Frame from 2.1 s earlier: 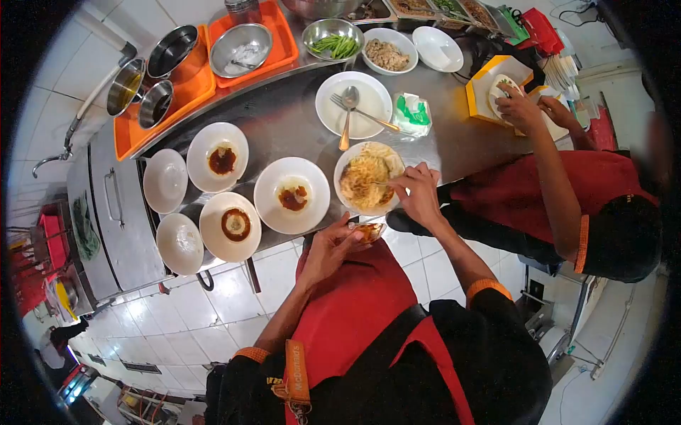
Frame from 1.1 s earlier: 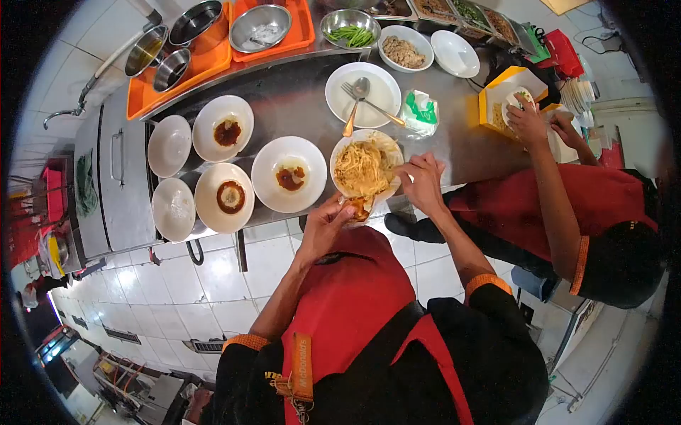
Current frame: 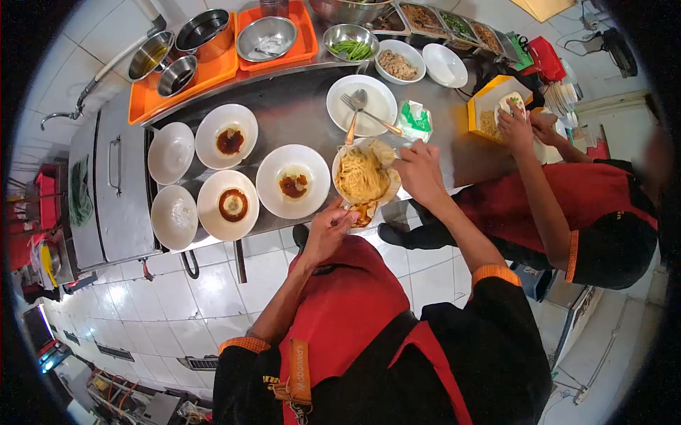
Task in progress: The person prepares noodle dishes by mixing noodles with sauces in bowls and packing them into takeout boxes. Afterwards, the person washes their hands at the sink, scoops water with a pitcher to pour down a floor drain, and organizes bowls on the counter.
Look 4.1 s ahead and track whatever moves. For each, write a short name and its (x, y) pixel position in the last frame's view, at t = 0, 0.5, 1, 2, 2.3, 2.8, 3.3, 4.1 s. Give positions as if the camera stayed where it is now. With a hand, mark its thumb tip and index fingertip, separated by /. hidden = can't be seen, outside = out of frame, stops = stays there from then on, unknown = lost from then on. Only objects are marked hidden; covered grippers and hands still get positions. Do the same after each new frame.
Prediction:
metal fork: (392, 159) (403, 165) (398, 171) hidden hidden hidden hidden (382, 193)
right hand: (404, 167)/(398, 161) (418, 171)/(414, 165) (406, 176)/(406, 173) (192, 183)/(191, 182) (172, 210)/(177, 215) (169, 175)/(174, 168) (165, 177)/(169, 170) (386, 196)/(383, 188)

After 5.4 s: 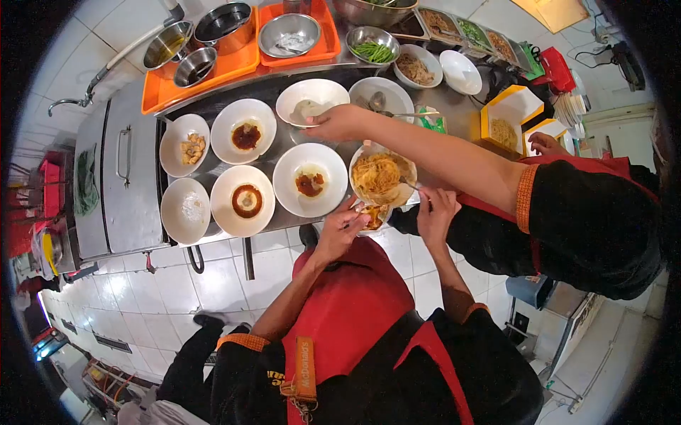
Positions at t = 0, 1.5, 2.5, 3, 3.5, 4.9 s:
metal fork: (412, 185) (417, 182) (413, 162) (417, 166) (416, 175) (409, 176)
right hand: (421, 196)/(421, 190) (424, 192)/(425, 186) (440, 176)/(439, 175) (436, 179)/(433, 172) (429, 182)/(429, 179) (419, 181)/(420, 179)

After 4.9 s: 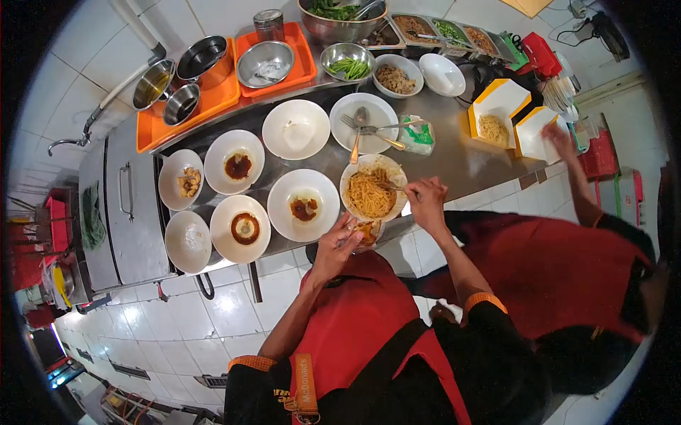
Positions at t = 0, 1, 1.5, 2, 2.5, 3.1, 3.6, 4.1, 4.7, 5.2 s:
metal fork: (398, 188) (401, 194) (411, 184) (410, 186) (413, 180) (404, 193) stops
right hand: (408, 192)/(409, 190) (410, 197)/(409, 194) (428, 191)/(427, 185) (427, 194)/(425, 192) (431, 194)/(429, 190) (413, 198)/(413, 197) (415, 200)/(414, 197) (415, 201)/(416, 198) (410, 196)/(410, 194) (413, 204)/(410, 200)

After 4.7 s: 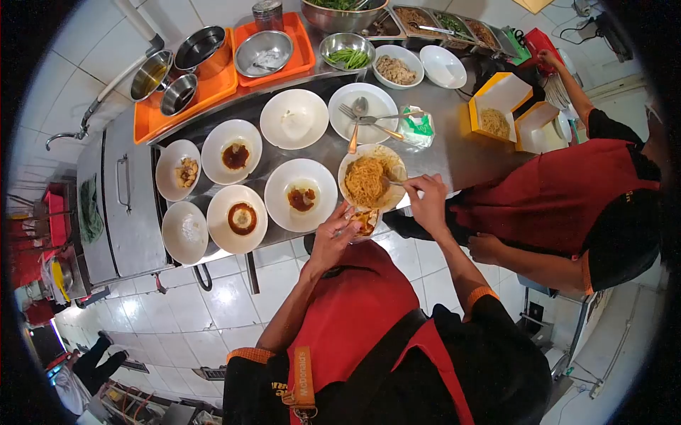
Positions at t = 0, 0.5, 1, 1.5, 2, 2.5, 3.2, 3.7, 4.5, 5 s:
metal fork: (399, 184) (404, 183) (408, 185) (397, 183) (389, 169) (384, 174) (405, 165) (396, 143) (389, 136) (385, 139)
small plastic sauce packet: (365, 221) (364, 221) (365, 222) (363, 222) (363, 221) (363, 222) (362, 222) (348, 229) (340, 228) (344, 241)
left hand: (356, 225)/(360, 217) (357, 223)/(361, 217) (356, 224)/(362, 218) (357, 224)/(362, 217) (357, 225)/(361, 219) (357, 225)/(360, 219) (354, 225)/(360, 220) (342, 232)/(346, 226) (332, 234)/(338, 224) (336, 245)/(342, 233)
right hand: (409, 187)/(409, 185) (412, 195)/(409, 191) (424, 189)/(426, 190) (405, 185)/(406, 186) (403, 168)/(405, 168) (400, 174)/(401, 172) (423, 170)/(424, 168) (414, 150)/(412, 146) (400, 141)/(398, 139) (408, 170)/(409, 167)

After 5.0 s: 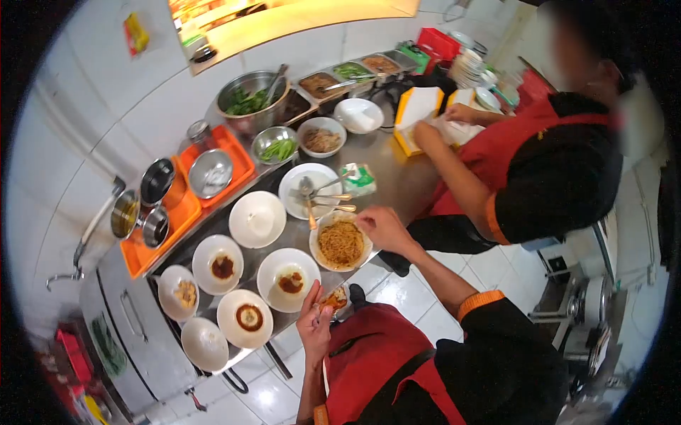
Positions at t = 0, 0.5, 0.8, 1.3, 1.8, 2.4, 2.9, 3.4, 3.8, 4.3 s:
small plastic sauce packet: (334, 301) (457, 304) (519, 310) (555, 267) (559, 238) hidden hidden hidden hidden hidden
left hand: (329, 307)/(330, 296) (454, 306)/(454, 298) (513, 316)/(513, 301) (542, 261)/(537, 255) (539, 214)/(534, 211) (537, 236)/(529, 234) (573, 267)/(563, 251) (555, 293)/(547, 278) (521, 260)/(511, 257) (431, 272)/(417, 273)
right hand: (362, 222)/(362, 219) (465, 315)/(463, 310) (523, 323)/(523, 320) (555, 276)/(554, 276) (557, 241)/(557, 240) (546, 232)/(544, 234) (550, 223)/(544, 229) (539, 238)/(534, 244) (510, 223)/(507, 227) (444, 191)/(440, 190)

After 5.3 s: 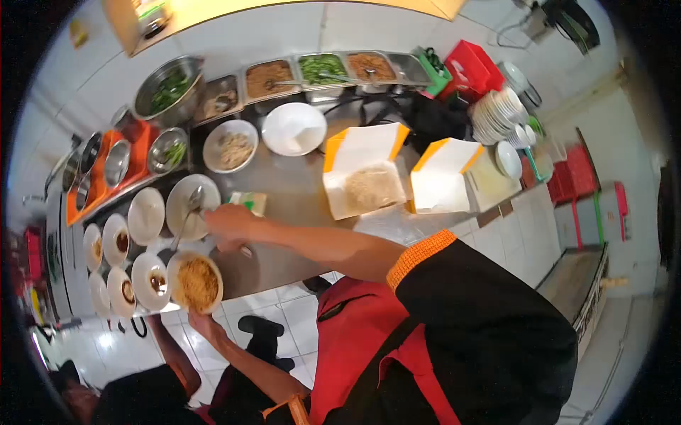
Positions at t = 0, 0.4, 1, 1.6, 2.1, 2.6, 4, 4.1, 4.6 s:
white bowl of noodles: (195, 283) (230, 282) (431, 226) (428, 217) (431, 222) (436, 240) (470, 174) (470, 173) (480, 156)
metal fork: (206, 216) (361, 227) (482, 202) (470, 219) (471, 202) (477, 200) (478, 175) (484, 172) (485, 183)
left hand: (195, 303)/(191, 296) (218, 309)/(212, 297) (392, 250)/(376, 234) (385, 230)/(380, 216) (286, 238)/(301, 238) (390, 267)/(383, 247) (455, 173)/(442, 163) (454, 173)/(444, 162) (466, 166)/(453, 148)
right hand: (228, 244)/(224, 233) (358, 238)/(347, 238) (477, 218)/(466, 217) (464, 222)/(456, 215) (474, 206)/(466, 199) (480, 208)/(474, 200) (471, 184)/(463, 175) (476, 183)/(468, 174) (481, 197)/(473, 187)

